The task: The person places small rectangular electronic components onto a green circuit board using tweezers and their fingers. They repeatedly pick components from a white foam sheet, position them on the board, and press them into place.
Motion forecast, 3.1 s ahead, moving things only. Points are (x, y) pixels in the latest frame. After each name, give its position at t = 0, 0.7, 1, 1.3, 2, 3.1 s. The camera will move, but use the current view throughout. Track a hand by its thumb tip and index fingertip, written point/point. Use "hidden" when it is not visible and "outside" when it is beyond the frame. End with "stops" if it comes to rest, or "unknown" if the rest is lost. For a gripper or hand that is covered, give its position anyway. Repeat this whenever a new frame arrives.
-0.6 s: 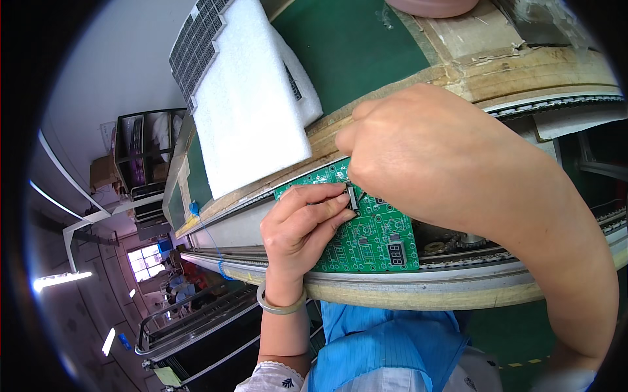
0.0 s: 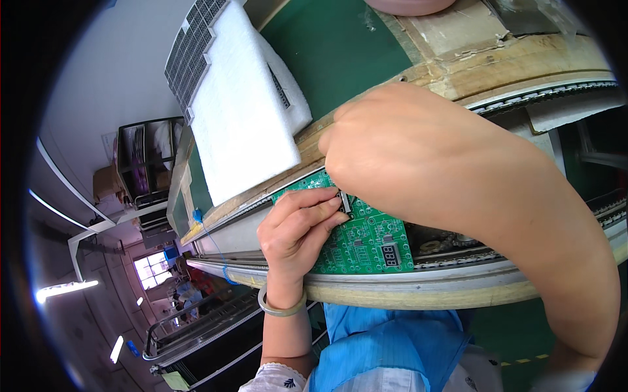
metal tweezers: (359, 192) (367, 186) (366, 196) (366, 198) (364, 199) (372, 198)
right hand: (373, 174)/(385, 169) (407, 200)/(403, 172) (406, 200)/(400, 172) (404, 194)/(399, 167) (403, 192)/(402, 167) (409, 196)/(393, 165)

